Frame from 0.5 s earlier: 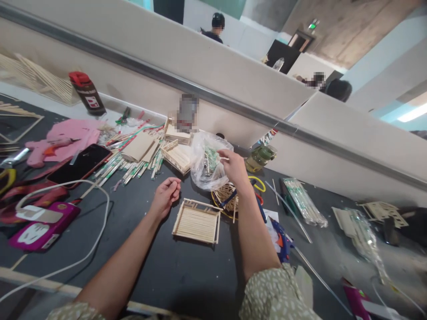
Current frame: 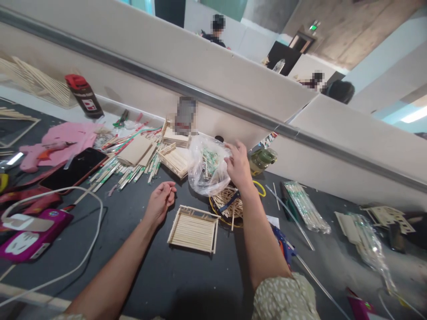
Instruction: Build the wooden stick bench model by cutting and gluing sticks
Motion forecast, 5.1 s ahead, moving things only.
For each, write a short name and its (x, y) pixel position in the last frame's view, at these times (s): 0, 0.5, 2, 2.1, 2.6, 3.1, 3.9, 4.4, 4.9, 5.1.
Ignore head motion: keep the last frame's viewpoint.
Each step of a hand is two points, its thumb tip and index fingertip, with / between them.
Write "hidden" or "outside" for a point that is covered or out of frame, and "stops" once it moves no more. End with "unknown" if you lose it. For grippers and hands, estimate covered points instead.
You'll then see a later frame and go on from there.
short wooden stick piece: hidden (178, 190) (217, 226) (217, 223) (224, 224) (226, 225) (232, 219) (225, 219) (223, 226) (222, 229)
left hand: (172, 185)/(174, 185) (182, 191)/(183, 186) (219, 226)/(217, 241) (219, 226)/(216, 237) (223, 231)/(219, 243) (229, 233)/(225, 242) (176, 248)/(202, 215) (174, 228)/(187, 197) (171, 222)/(180, 191) (172, 223)/(182, 194)
right hand: (228, 154)/(224, 148) (240, 199)/(235, 194) (221, 227)/(214, 225) (221, 224)/(216, 223) (235, 219)/(230, 224) (232, 226)/(226, 229) (239, 220)/(230, 217) (230, 219)/(222, 219) (228, 227)/(221, 227) (228, 231)/(220, 231)

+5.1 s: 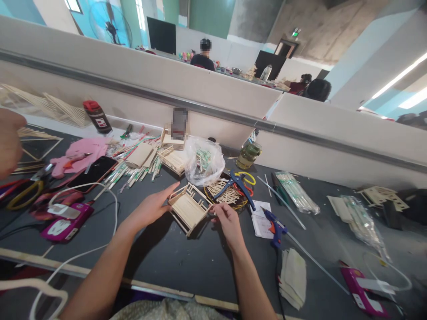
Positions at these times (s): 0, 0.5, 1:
short wooden stick piece: (212, 207) (204, 227) (195, 224)
left hand: (173, 206)/(179, 184) (172, 201)/(176, 182) (172, 216)/(176, 191)
right hand: (216, 206)/(212, 210) (211, 221)/(204, 226) (200, 221)/(197, 226)

